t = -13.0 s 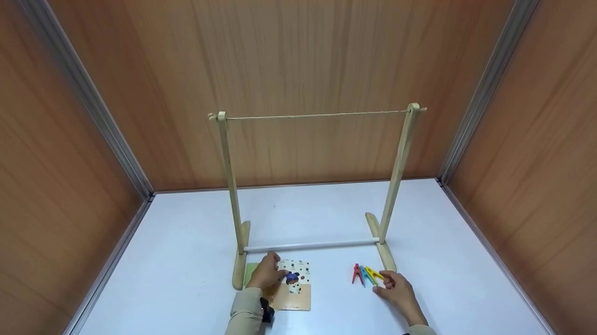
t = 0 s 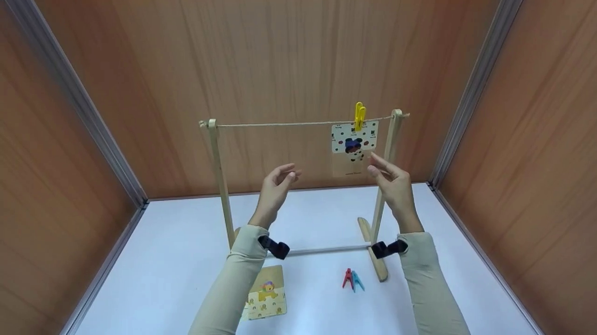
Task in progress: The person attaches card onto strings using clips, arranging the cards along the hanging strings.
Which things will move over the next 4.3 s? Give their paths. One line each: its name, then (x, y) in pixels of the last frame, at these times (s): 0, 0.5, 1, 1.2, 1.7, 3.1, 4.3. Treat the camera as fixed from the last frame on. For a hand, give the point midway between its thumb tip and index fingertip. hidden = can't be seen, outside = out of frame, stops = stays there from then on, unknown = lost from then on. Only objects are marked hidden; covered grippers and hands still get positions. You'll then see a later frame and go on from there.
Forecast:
left hand: (290, 170) (277, 191) (269, 214) (266, 223) (258, 245) (251, 266) (256, 276)
right hand: (366, 161) (363, 183) (364, 207) (364, 216) (361, 236) (360, 275) (352, 285)

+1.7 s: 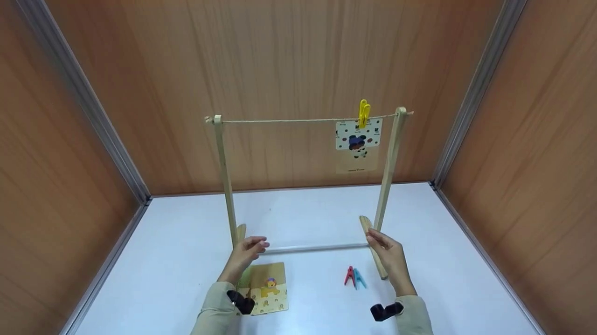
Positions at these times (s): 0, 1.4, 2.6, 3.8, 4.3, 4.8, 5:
left hand: (261, 241) (254, 262) (258, 272) stops
right hand: (364, 233) (362, 272) (354, 283) (354, 283) (356, 281) stops

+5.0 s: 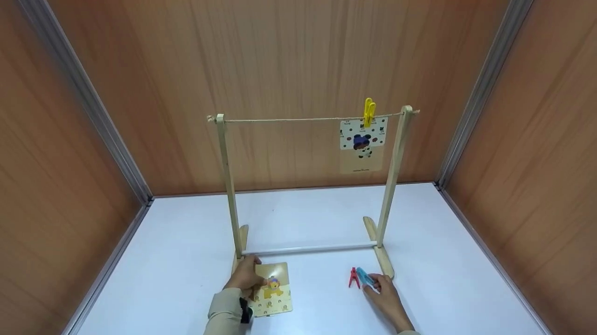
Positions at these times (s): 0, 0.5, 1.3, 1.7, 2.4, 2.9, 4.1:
yellow cartoon bear card: (272, 288) (271, 287) (271, 286) (271, 285) (279, 281) (287, 273) (300, 237)
blue clothespin: (365, 277) (367, 275) (365, 278) (367, 279) (369, 278) (370, 279) (360, 252)
left hand: (261, 273) (259, 273) (256, 270) (256, 266) (262, 263) (266, 257) (277, 223)
right hand: (362, 281) (366, 280) (366, 279) (367, 280) (369, 275) (370, 272) (359, 246)

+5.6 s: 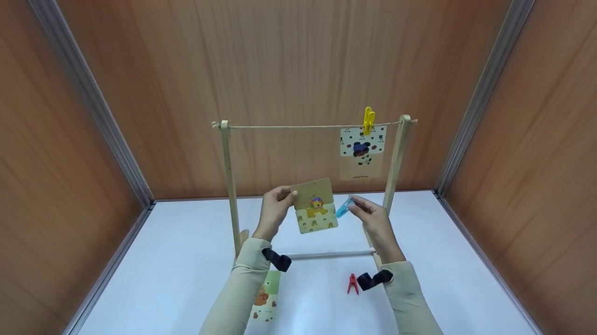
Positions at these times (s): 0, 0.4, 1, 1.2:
yellow cartoon bear card: (314, 206) (317, 199) (319, 184) (319, 178)
blue clothespin: (344, 207) (343, 194) (341, 174) (340, 166)
left hand: (292, 191) (296, 185) (298, 169) (298, 164)
right hand: (346, 201) (345, 188) (344, 167) (343, 160)

